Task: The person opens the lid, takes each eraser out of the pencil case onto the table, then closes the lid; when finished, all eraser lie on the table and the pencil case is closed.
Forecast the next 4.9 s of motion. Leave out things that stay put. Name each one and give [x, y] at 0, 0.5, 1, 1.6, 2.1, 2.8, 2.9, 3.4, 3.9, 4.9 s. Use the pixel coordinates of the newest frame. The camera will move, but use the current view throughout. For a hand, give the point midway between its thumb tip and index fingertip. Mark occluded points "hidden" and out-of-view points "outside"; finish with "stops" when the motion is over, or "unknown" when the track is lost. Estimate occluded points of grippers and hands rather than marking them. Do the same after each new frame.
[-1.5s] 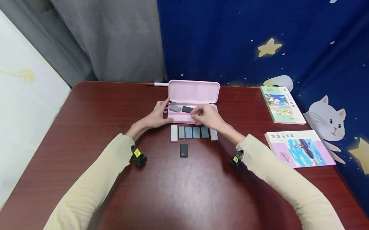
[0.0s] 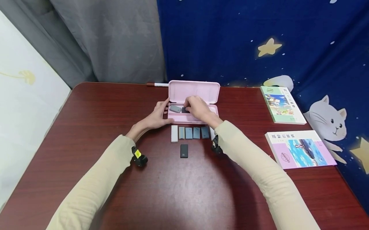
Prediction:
black eraser: [186, 110] [187, 108] [191, 107] [197, 118] [199, 135] [195, 150] stops
right hand: [182, 107] [183, 103] [187, 103] [195, 114] [197, 132] [193, 146] stops

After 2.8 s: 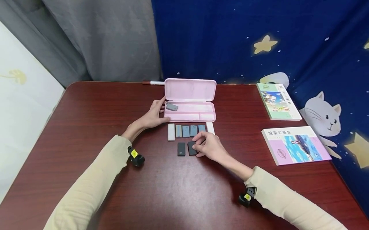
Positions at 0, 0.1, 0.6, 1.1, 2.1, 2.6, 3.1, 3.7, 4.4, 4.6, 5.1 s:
right hand: [189, 145] [190, 145] [189, 146] [189, 146] [189, 146] [193, 140] [183, 112] [170, 104] [167, 106] [166, 105] [168, 103]

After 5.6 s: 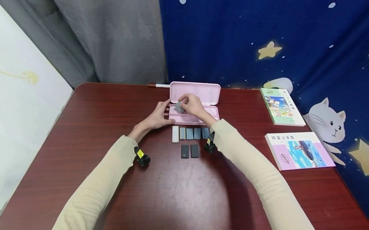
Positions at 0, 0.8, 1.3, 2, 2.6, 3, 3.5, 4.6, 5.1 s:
grey eraser: [180, 107] [193, 111] [199, 113] [204, 134] [204, 149] stops
right hand: [176, 103] [190, 107] [197, 109] [202, 131] [202, 145] stops

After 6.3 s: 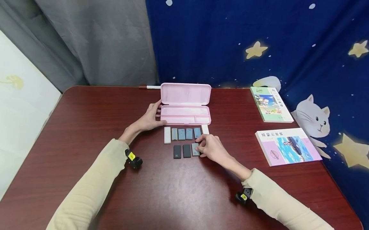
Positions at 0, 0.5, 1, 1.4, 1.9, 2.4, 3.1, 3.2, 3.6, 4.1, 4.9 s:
pink pencil case: [186, 106] [186, 106] [186, 106] [186, 106] [186, 106] [186, 106] [186, 109] [186, 113] stops
left hand: [161, 111] [161, 110] [160, 110] [159, 110] [157, 106] [158, 102] [158, 106] [158, 106] [158, 107] [163, 109] [169, 111]
right hand: [192, 146] [195, 147] [200, 151] [207, 129] [209, 108] [205, 102] [205, 104] [205, 105] [206, 105] [200, 109] [195, 111]

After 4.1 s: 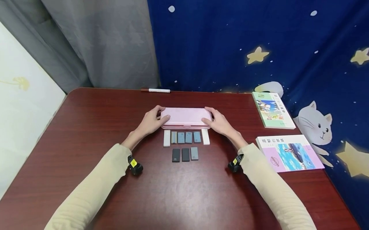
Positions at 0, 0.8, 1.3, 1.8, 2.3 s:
left hand: [163, 112] [169, 114] [174, 114] [180, 118] unknown
right hand: [200, 113] [195, 115] [188, 116] [186, 118] unknown

